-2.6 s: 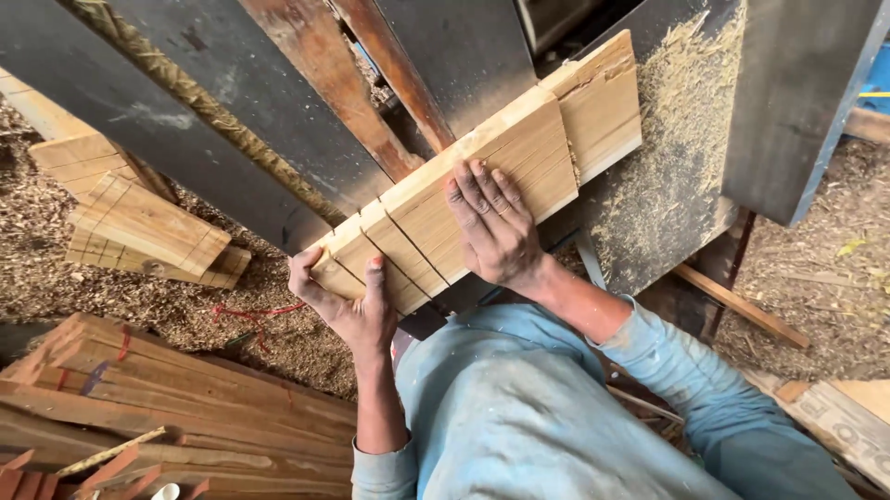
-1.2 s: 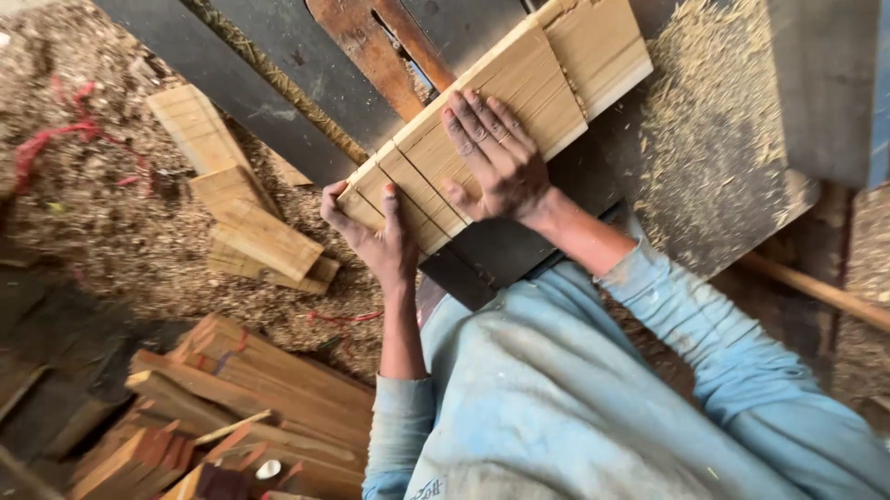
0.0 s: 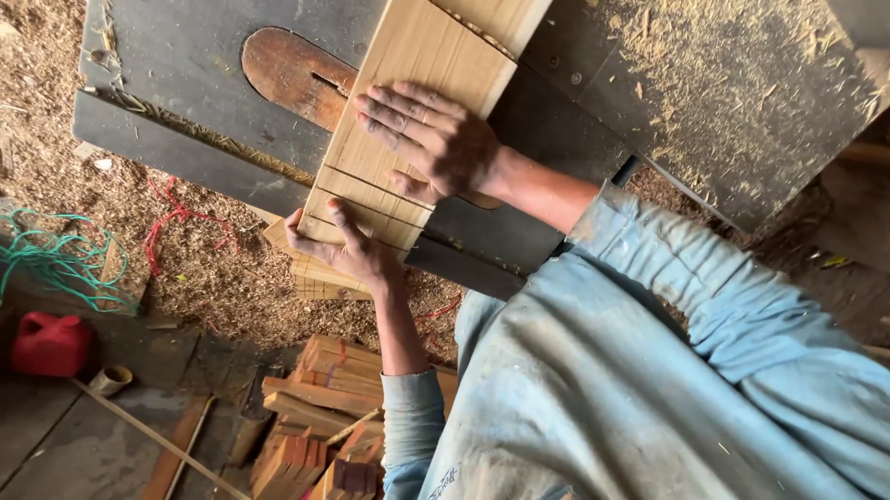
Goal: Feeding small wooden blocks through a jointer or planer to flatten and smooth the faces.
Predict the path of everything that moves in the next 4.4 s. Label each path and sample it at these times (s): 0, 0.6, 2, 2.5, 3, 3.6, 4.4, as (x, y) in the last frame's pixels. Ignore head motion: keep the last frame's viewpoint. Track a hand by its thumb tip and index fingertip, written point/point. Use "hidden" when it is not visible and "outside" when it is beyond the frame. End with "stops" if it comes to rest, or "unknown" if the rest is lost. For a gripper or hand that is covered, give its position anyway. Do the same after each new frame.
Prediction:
grooved wooden board: (421, 104) (403, 83) (410, 223) (501, 189) (542, 207) (516, 203) (507, 171)
left hand: (329, 201)/(305, 208) (314, 182)/(283, 192) (387, 333)/(403, 305) (530, 257)/(562, 265) (511, 281)/(513, 269) (400, 244)/(407, 256) (412, 244)/(433, 245)
right hand: (389, 173)/(367, 112) (372, 151)/(346, 88) (628, 264)/(612, 252) (589, 228)/(591, 209) (595, 204)/(598, 181) (534, 182)/(555, 144) (528, 167)/(509, 131)

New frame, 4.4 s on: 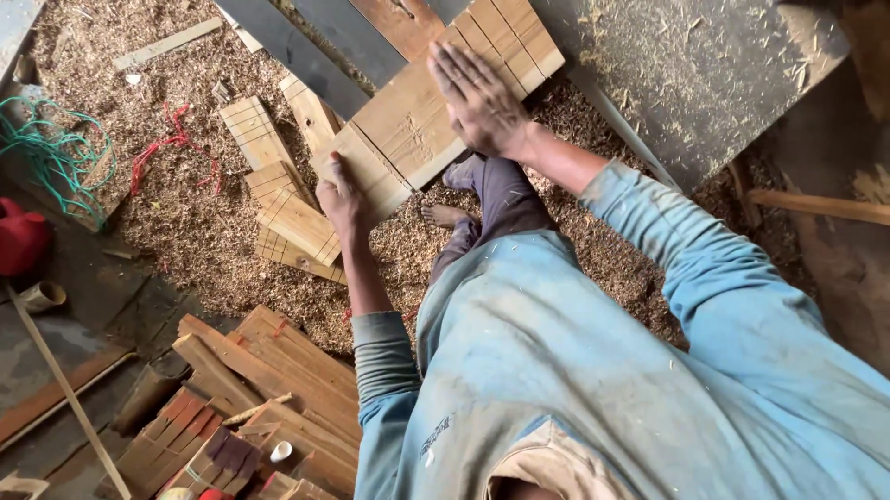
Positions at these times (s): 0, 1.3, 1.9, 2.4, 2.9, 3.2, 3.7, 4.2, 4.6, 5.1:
grooved wooden board: (437, 106) (368, 29) (346, 2) outside (265, 13) (354, 95) (418, 106) (401, 93) (388, 95) (377, 92)
left hand: (333, 158)/(357, 172) (279, 107)/(304, 125) (256, 91)/(283, 109) (227, 71)/(260, 84) (224, 101)/(205, 96) (284, 189)/(279, 185) (330, 161)/(340, 171) (321, 149)/(335, 161) (318, 158)/(333, 173) (311, 155)/(331, 172)
right hand: (453, 100)/(437, 53) (360, 25)/outside outside outside outside (338, 145)/(315, 82) (408, 130)/(393, 83) (372, 117)/(366, 64) (369, 121)/(363, 77) (361, 115)/(353, 70)

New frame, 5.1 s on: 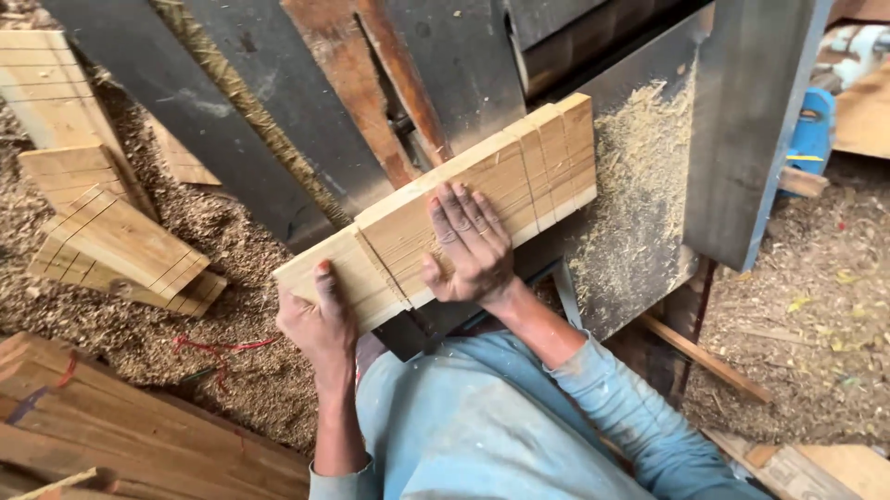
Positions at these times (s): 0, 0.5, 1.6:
grooved wooden board: (444, 215) (452, 200) (462, 157)
left hand: (321, 266)/(324, 268) (316, 238)/(318, 230) (306, 207)/(305, 209)
right hand: (429, 253)/(435, 196) (432, 233)/(441, 171) (435, 188)/(443, 116)

